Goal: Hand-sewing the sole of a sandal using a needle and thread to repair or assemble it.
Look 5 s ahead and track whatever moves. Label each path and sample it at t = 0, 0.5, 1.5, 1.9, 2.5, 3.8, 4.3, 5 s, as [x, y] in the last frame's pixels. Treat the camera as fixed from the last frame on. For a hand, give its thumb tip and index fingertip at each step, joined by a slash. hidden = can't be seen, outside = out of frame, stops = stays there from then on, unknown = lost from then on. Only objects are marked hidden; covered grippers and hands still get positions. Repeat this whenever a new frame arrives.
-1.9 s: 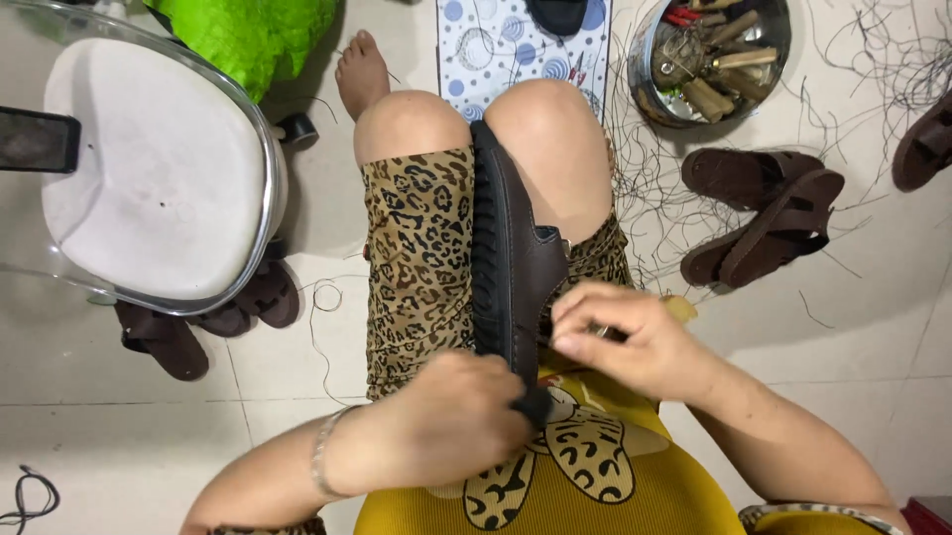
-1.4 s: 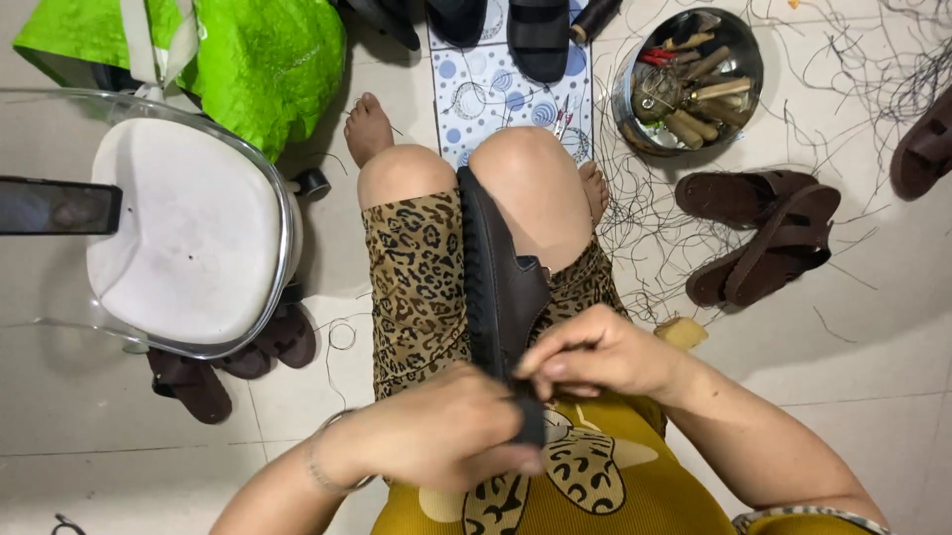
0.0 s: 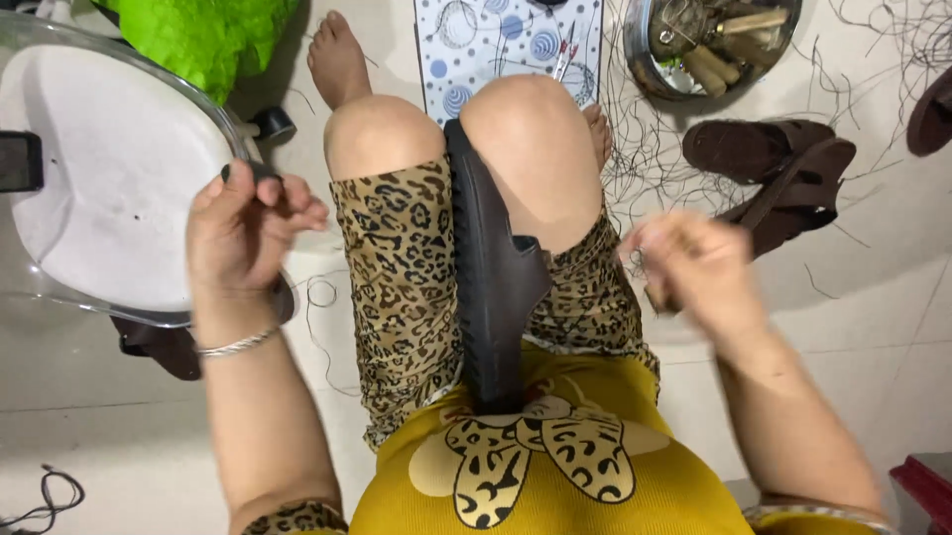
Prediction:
dark brown slide sandal with black ridged sole: [494, 270] [502, 264] [493, 270] [494, 267] [508, 248] [502, 268] [502, 268] [511, 264]
sewing awl: [663, 294] [545, 328] [531, 327] [621, 325] [584, 315] [626, 306] [606, 299] [550, 325]
black sewing thread: [592, 267] [552, 288] [474, 327] [443, 316] [563, 284] [566, 271] hidden hidden
left hand: [233, 169]/[255, 198] [484, 372]/[465, 239] [467, 337]/[472, 348] [404, 313]/[390, 285] [552, 352]/[539, 364] [424, 308]/[464, 299] [289, 174]/[328, 193] [501, 372]/[483, 245]
right hand: [639, 251]/[641, 245] [576, 340]/[534, 320] [534, 334]/[527, 299] [612, 356]/[575, 319] [564, 291]/[557, 304] [598, 310]/[583, 277] [586, 272]/[583, 310] [589, 343]/[542, 317]

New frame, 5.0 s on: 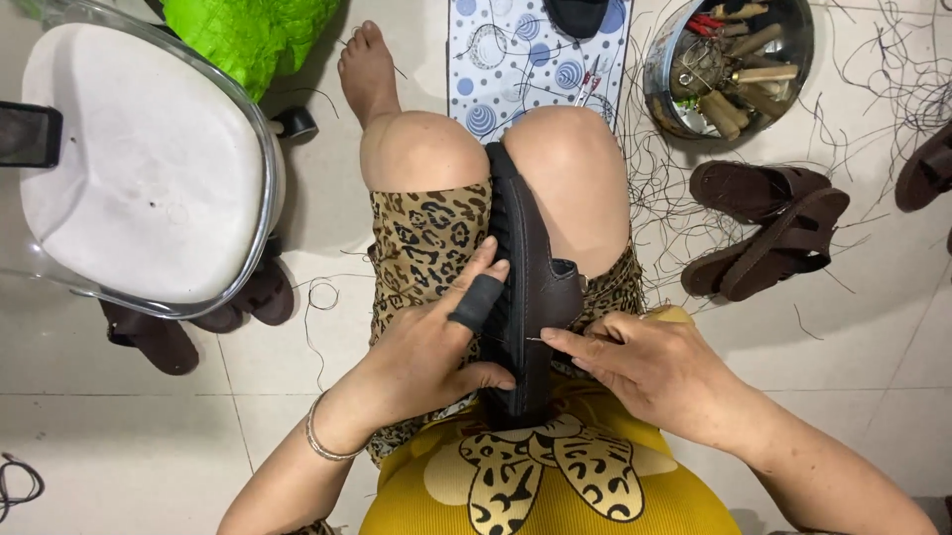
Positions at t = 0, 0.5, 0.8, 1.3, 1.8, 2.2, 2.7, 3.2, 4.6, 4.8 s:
dark brown slide sandal with black ridged sole: [528, 282] [523, 273] [520, 275] [514, 276] [517, 274] [507, 276] [506, 269] [505, 297] [514, 296] [513, 292]
sewing awl: [556, 343] [523, 327] [554, 328] [616, 340] [604, 327] [587, 317] [594, 328] [711, 238] [551, 344] [549, 340]
black sewing thread: hidden hidden [488, 324] [464, 316] [572, 320] [576, 311] [582, 300] [617, 253] stops
left hand: [503, 386]/[497, 258] [500, 364]/[483, 269] [447, 355]/[467, 336] [430, 322]/[420, 288] [551, 387]/[528, 388] [546, 380]/[521, 388] [550, 390]/[522, 389] [461, 317]/[458, 279] [499, 377]/[487, 266] [498, 384]/[494, 266]
right hand: [593, 364]/[550, 335] [534, 333]/[538, 309] [550, 341]/[550, 296] [603, 362]/[583, 338] [563, 338]/[561, 346] [554, 322]/[538, 327] [569, 315]/[556, 319] [688, 212]/[693, 214] [590, 367]/[543, 339] [588, 361]/[541, 335]

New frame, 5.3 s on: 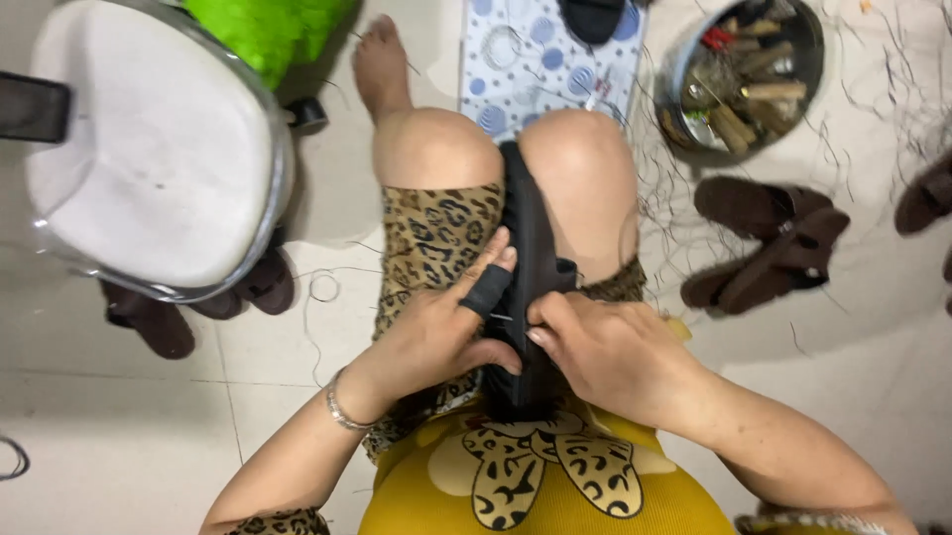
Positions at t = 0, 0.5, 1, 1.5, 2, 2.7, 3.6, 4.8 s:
dark brown slide sandal with black ridged sole: [528, 276] [515, 292] [525, 293] [536, 277] [537, 283] [537, 283] [537, 283] [527, 288]
sewing awl: [527, 322] [565, 315] [637, 345] [630, 322] [577, 353] [635, 341] [591, 322] [560, 320]
black sewing thread: [570, 282] [515, 308] [567, 335] [572, 306] hidden hidden hidden [502, 315]
left hand: [515, 366]/[513, 249] [493, 322]/[489, 319] [425, 289]/[414, 245] [547, 370]/[538, 378] [488, 446]/[440, 444] [445, 297]/[473, 308] [462, 300]/[450, 219] [479, 329]/[485, 323]
right hand: [548, 328]/[552, 315] [575, 328]/[578, 288] [628, 364]/[607, 338] [586, 338]/[580, 340] [537, 355]/[518, 347] [600, 337]/[594, 305] [610, 339]/[582, 303] [556, 328]/[553, 292]

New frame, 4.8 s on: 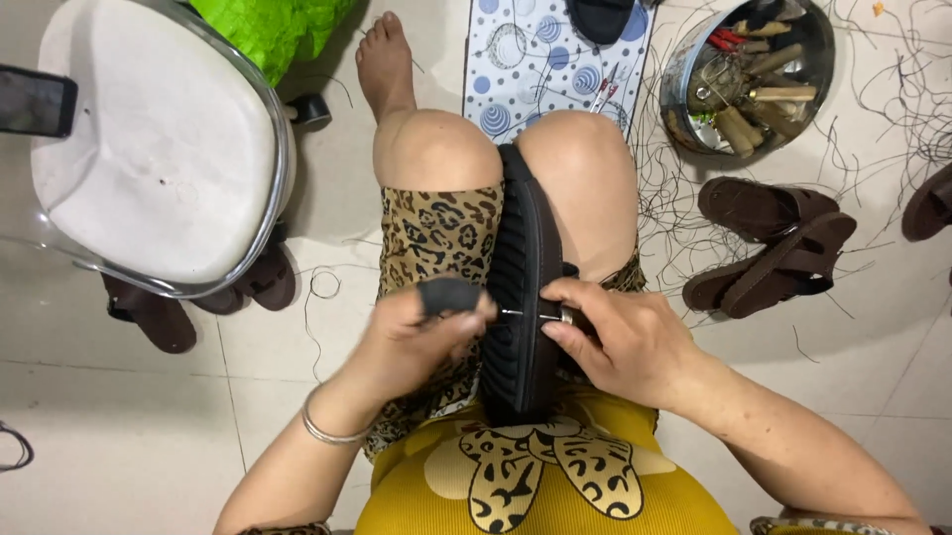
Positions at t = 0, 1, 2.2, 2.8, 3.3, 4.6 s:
dark brown slide sandal with black ridged sole: [525, 282] [525, 266] [547, 278] stops
sewing awl: [559, 315] [629, 305] [596, 334] [792, 236] [647, 354] [570, 311]
black sewing thread: [500, 311] [605, 278] hidden hidden hidden [620, 251]
left hand: [476, 325]/[482, 318] [555, 343]/[532, 349] [500, 398]/[491, 409] [481, 354]/[496, 367] [434, 170]/[449, 147] [519, 341]/[514, 229]
right hand: [555, 324]/[552, 287] [622, 283]/[608, 294] [557, 339]/[526, 322] [753, 215]/[768, 184] [608, 368]/[605, 370] [608, 339]/[568, 309]

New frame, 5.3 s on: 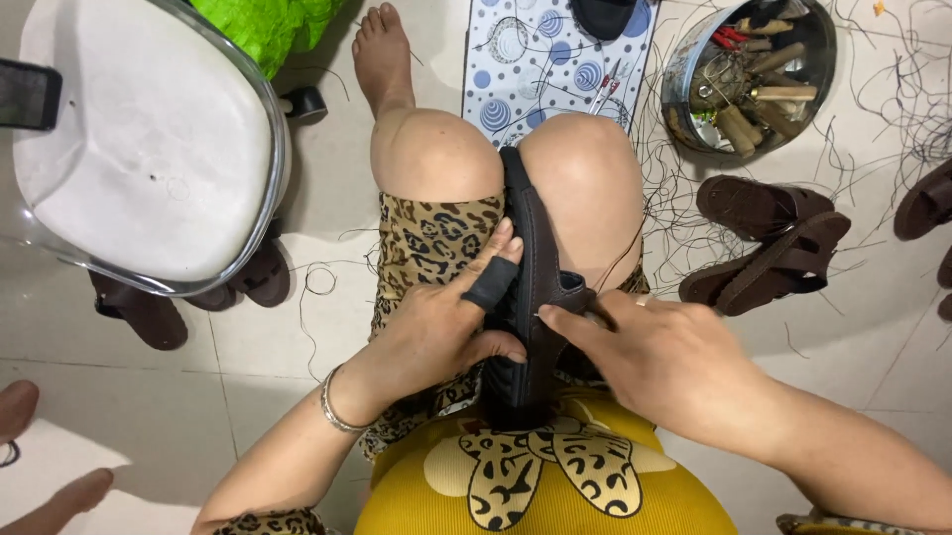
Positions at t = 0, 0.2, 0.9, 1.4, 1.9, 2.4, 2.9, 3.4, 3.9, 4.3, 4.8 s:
sewing awl: [565, 320] [523, 314] [706, 344] [623, 314] [635, 353] [940, 163] [640, 386] [664, 298] [567, 311] [560, 312] [551, 303]
black sewing thread: [619, 260] [619, 260] [610, 290] [600, 292] [610, 283] hidden hidden hidden [616, 272] [616, 272] [492, 299]
left hand: [517, 359]/[514, 238] [511, 354]/[496, 241] [462, 304]/[461, 295] [543, 366]/[519, 369] [544, 362]/[526, 370] [468, 336]/[458, 329] [460, 238]/[460, 238] [307, 123]/[331, 146] [505, 357]/[509, 228] [509, 354]/[512, 236] [492, 341]/[489, 276]
right hand: [597, 344]/[556, 311] [540, 319]/[539, 300] [684, 358]/[653, 309] [590, 324]/[592, 336] [593, 319]/[568, 316] [893, 148]/[892, 145] [615, 385]/[606, 381] [657, 262]/[652, 259] [605, 341]/[564, 309] [607, 341]/[559, 308] [546, 315]/[538, 275]

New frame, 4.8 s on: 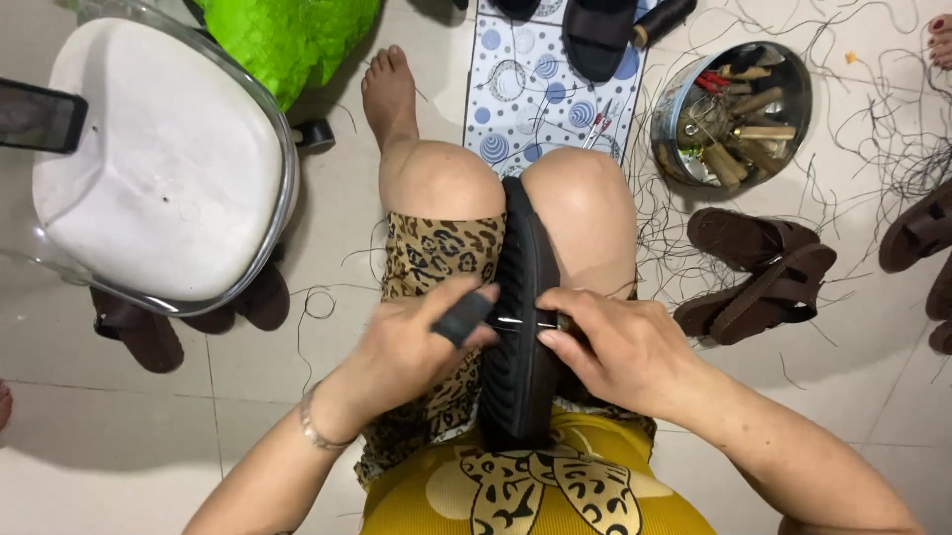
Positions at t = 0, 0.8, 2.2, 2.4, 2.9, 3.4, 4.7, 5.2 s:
dark brown slide sandal with black ridged sole: [524, 312] [535, 314] [525, 313] [533, 325] [516, 322] [520, 325] [541, 328] [541, 328]
sewing awl: [553, 322] [635, 340] [629, 329] [594, 372] [564, 313] [559, 306] [643, 355] [624, 339]
black sewing thread: [497, 318] [586, 320] [588, 296] [621, 295] [602, 276] [612, 272] [582, 325] [582, 312]
left hand: [497, 359]/[495, 295] [464, 309]/[469, 272] [533, 351]/[486, 297] [547, 371]/[490, 277] [536, 355]/[479, 267] [528, 350]/[483, 270] [520, 352]/[545, 346] [382, 122]/[412, 137]
right hand: [549, 334]/[541, 295] [609, 352]/[600, 335] [595, 329]/[589, 339] [586, 377]/[585, 376] [580, 308]/[579, 297] [576, 298]/[576, 290] [617, 366]/[613, 313] [649, 326]/[625, 371]

